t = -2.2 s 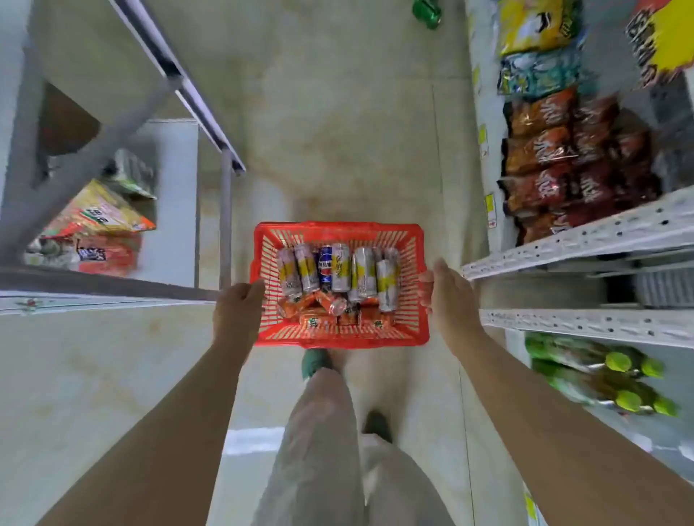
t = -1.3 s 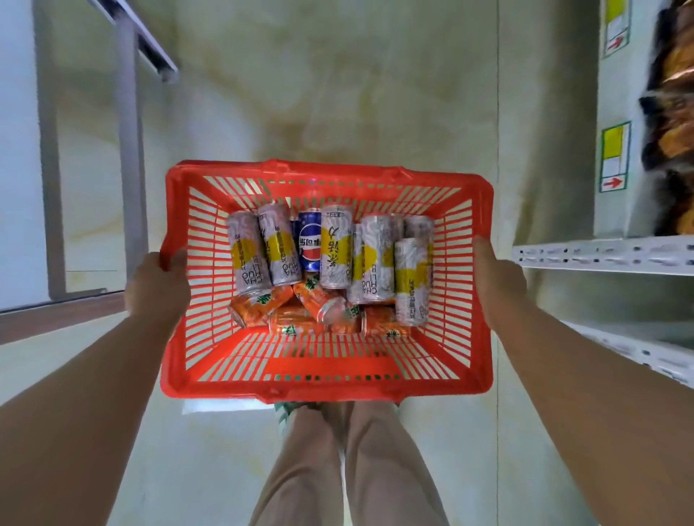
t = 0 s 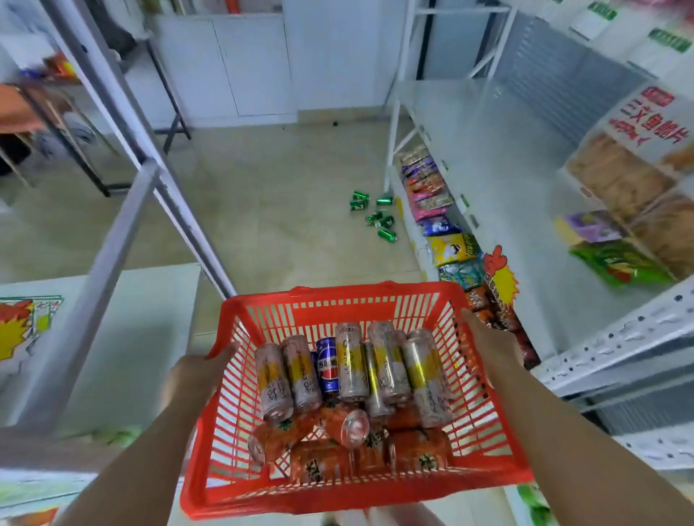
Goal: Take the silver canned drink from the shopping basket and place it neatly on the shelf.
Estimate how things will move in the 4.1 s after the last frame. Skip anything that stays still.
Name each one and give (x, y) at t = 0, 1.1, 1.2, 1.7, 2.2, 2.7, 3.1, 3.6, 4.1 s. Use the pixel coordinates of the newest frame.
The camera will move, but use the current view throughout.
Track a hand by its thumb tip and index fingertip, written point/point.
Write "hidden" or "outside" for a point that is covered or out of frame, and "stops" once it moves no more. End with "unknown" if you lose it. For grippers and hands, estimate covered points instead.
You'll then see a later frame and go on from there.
red shopping basket: (352, 399) (347, 224) (342, 216) (323, 168) (319, 142) (309, 126) (309, 129) (318, 143) (326, 161)
left hand: (235, 341)/(222, 376) (270, 195)/(262, 218) (269, 185)/(262, 206) (267, 141)/(261, 156) (279, 116)/(271, 128) (295, 99)/(286, 107) (318, 98)/(308, 105) (344, 118)/(333, 120) (371, 142)/(371, 145)
right hand: (466, 309)/(477, 340) (418, 174)/(425, 196) (412, 168)/(418, 197) (389, 135)/(388, 156) (379, 118)/(376, 139) (362, 113)/(353, 132) (346, 131)/(334, 147) (337, 154)/(325, 161) (306, 175)/(299, 180)

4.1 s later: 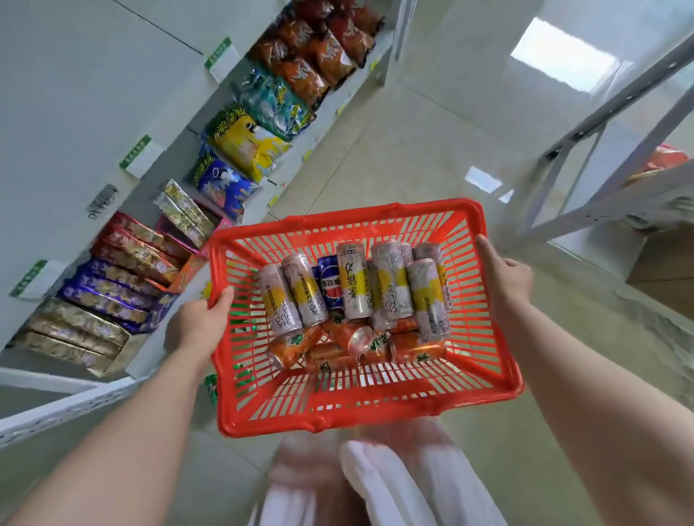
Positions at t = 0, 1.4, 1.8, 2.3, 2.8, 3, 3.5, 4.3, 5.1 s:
red shopping basket: (358, 317) (368, 252) (369, 257) (369, 257) (369, 257) (369, 257) (369, 257) hidden hidden
silver can with yellow band: (355, 280) (355, 280) (355, 280) (372, 260) (380, 260) (377, 255) (341, 179) outside outside
silver can with yellow band: (393, 280) (393, 280) (393, 280) (391, 233) (389, 235) (386, 236) (362, 161) outside outside
left hand: (228, 285)/(217, 304) (319, 212)/(302, 231) (325, 215)/(311, 211) (380, 237)/(368, 238) (386, 237)/(377, 236) (382, 233)/(371, 235) (347, 156)/(345, 162) outside outside
right hand: (479, 232)/(472, 268) (442, 231)/(436, 249) (440, 231)/(450, 238) (393, 233)/(401, 231) (385, 230)/(396, 237) (383, 229)/(389, 232) (362, 153)/(364, 161) outside outside

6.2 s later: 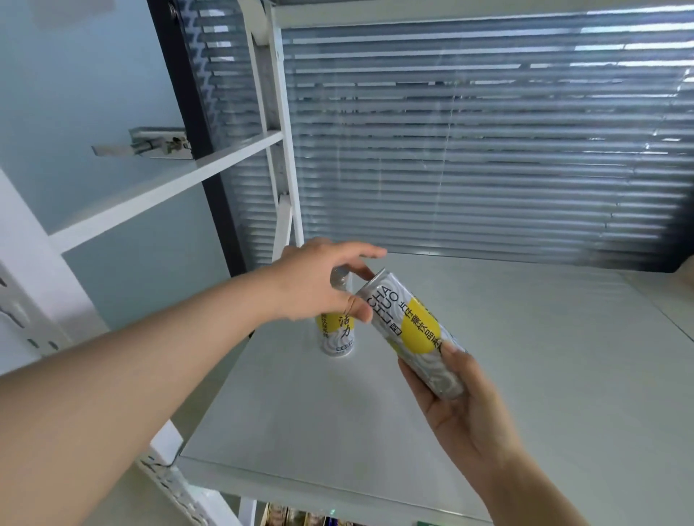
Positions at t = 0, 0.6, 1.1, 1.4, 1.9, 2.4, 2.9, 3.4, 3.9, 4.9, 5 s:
silver can with yellow band: (336, 319) (336, 319) (334, 287) (345, 267) (347, 259) (347, 259) (346, 258) (346, 259) stops
silver can with yellow band: (414, 332) (406, 352) (419, 366) (420, 365) (421, 320) (422, 301) (409, 271) (401, 260) stops
left hand: (381, 322)/(391, 253) (369, 295)/(368, 239) (339, 268)/(348, 244) (348, 245)/(358, 229) (348, 239)/(358, 217) (350, 239)/(360, 217) (348, 238)/(359, 215) (349, 238)/(360, 214) (346, 242)/(355, 211) (410, 335)/(420, 350) (459, 379)/(469, 400)
right hand: (433, 341)/(418, 329) (393, 393)/(402, 362) (394, 407)/(412, 378) (393, 413)/(409, 379) (394, 353)/(419, 333) (397, 334)/(428, 297) (391, 296)/(415, 280) (388, 287)/(404, 280) (393, 293)/(406, 281) (516, 352)/(498, 371) (595, 407)/(561, 423)

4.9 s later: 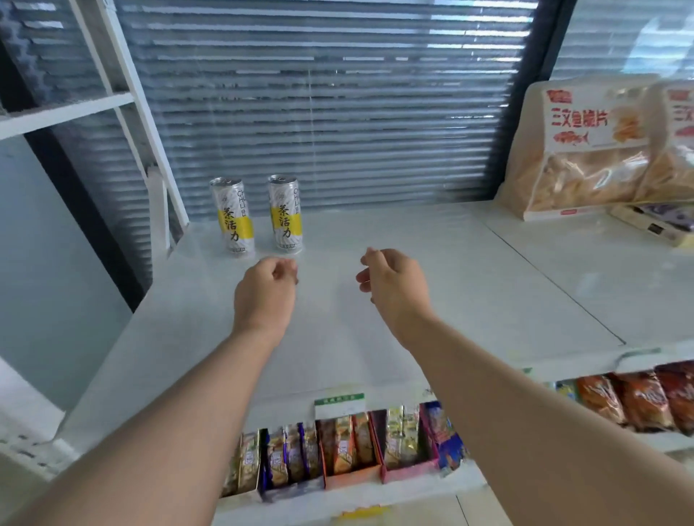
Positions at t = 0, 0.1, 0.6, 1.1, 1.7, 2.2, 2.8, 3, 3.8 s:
silver can with yellow band: hidden hidden outside outside outside outside outside outside (374, 289)
silver can with yellow band: hidden hidden outside outside outside outside outside outside (511, 299)
left hand: (290, 260)/(300, 270) (330, 280)/(339, 294) outside outside outside outside outside outside/(580, 524) (412, 247)/(350, 252)
right hand: (372, 252)/(364, 274) (421, 271)/(405, 293) outside outside outside outside outside outside (482, 275)/(492, 292)

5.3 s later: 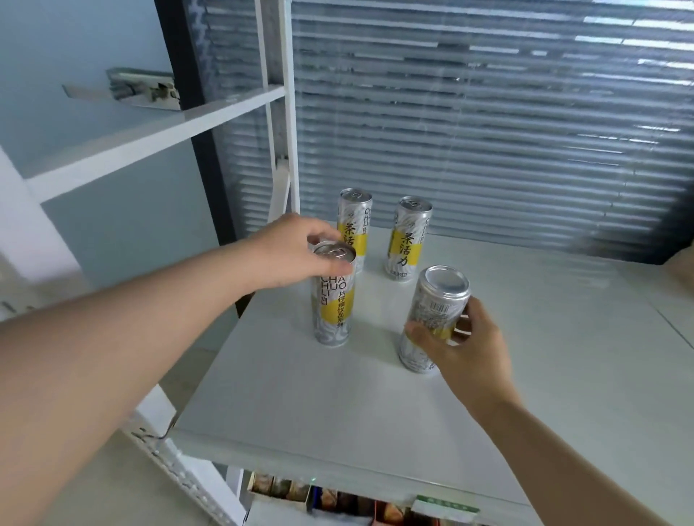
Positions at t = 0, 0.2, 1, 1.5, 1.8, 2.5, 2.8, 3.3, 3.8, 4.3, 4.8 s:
silver can with yellow band: (333, 295) (337, 295) (367, 302) (463, 281) (490, 258) (478, 257) stops
silver can with yellow band: (433, 320) (433, 321) (451, 321) (554, 331) (561, 331) (563, 330) (559, 323) (602, 296) (586, 317) (579, 318) (558, 309)
left hand: (352, 272)/(346, 234) (354, 276)/(352, 242) (384, 278)/(398, 260) (489, 261)/(479, 245) (509, 238)/(500, 225) (502, 236)/(499, 219) stops
right hand: (407, 328)/(435, 301) (408, 332)/(435, 304) (427, 330)/(452, 303) (527, 338)/(550, 316) (534, 338)/(558, 311) (533, 342)/(561, 313) (521, 365)/(546, 333) (627, 284)/(633, 251) (574, 308)/(560, 267) (546, 339)/(578, 304) (533, 337)/(578, 297)

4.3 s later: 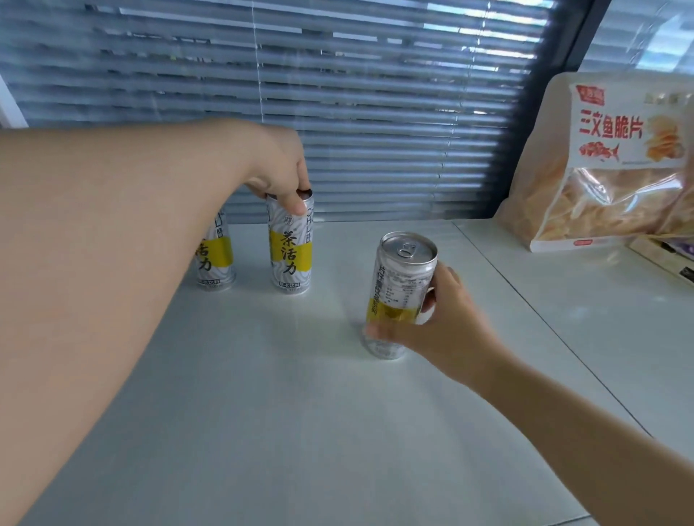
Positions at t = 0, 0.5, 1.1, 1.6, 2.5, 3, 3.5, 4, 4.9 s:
silver can with yellow band: (291, 243) (292, 245) (290, 244) (288, 243) (290, 240) (289, 239) (291, 235) (290, 233) (261, 285)
silver can with yellow band: (398, 295) (385, 288) (383, 280) (382, 264) (359, 239) (360, 237) (357, 234) stops
left hand: (307, 211)/(311, 190) (308, 213)/(310, 192) (308, 212)/(312, 192) (308, 212)/(312, 189) (305, 209)/(309, 183) (304, 208)/(306, 178) (297, 226)/(303, 178) (294, 224)/(301, 166) (260, 412)/(258, 403)
right hand: (366, 330)/(398, 278) (361, 327)/(405, 267) (352, 306)/(401, 266) (364, 293)/(395, 264) (346, 271)/(356, 249) (347, 272)/(367, 236) (357, 268)/(362, 245) (355, 267)/(381, 236) (427, 368)/(397, 407)

